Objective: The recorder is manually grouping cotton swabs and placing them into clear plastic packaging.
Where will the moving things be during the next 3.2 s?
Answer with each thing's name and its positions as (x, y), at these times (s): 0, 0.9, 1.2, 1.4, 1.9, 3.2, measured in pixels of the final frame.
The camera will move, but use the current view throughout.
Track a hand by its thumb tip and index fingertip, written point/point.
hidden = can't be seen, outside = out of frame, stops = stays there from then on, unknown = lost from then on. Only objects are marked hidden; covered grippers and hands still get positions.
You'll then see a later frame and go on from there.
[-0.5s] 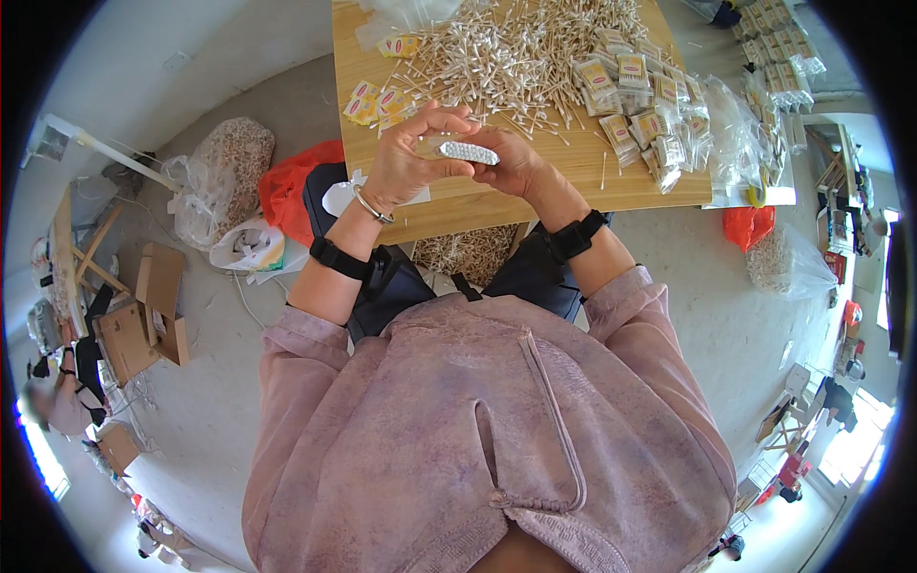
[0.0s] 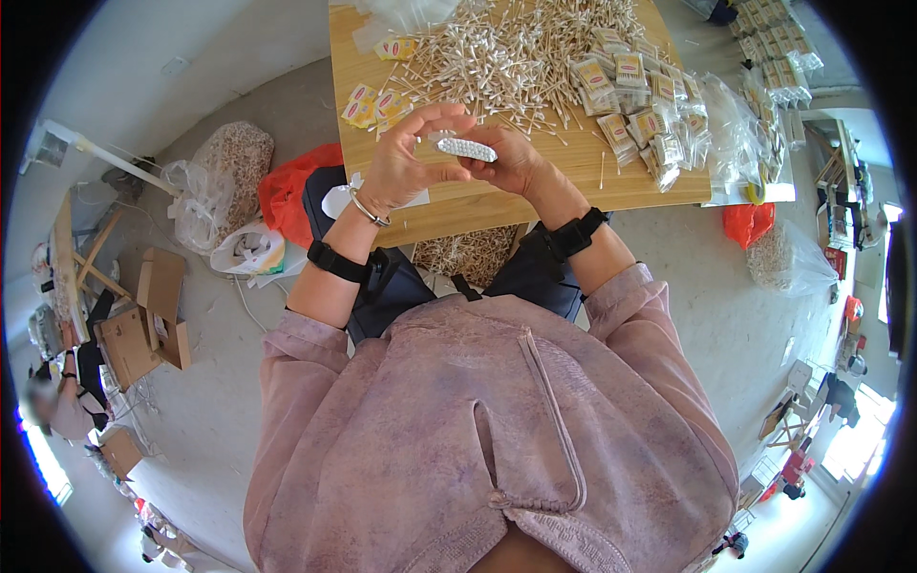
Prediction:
clear packet of cotton swabs: (466, 149) (463, 141) (463, 131) (474, 114) (458, 114) (461, 171)
left hand: (466, 157)/(463, 128) (490, 175)/(481, 128) (485, 162)/(465, 110) (478, 149)/(435, 85) (484, 121)/(445, 80) (460, 182)/(455, 170)
right hand: (463, 137)/(454, 145) (462, 129)/(448, 130) (459, 129)/(449, 133) (475, 114)/(463, 114) (468, 112)/(459, 114) (468, 177)/(462, 169)

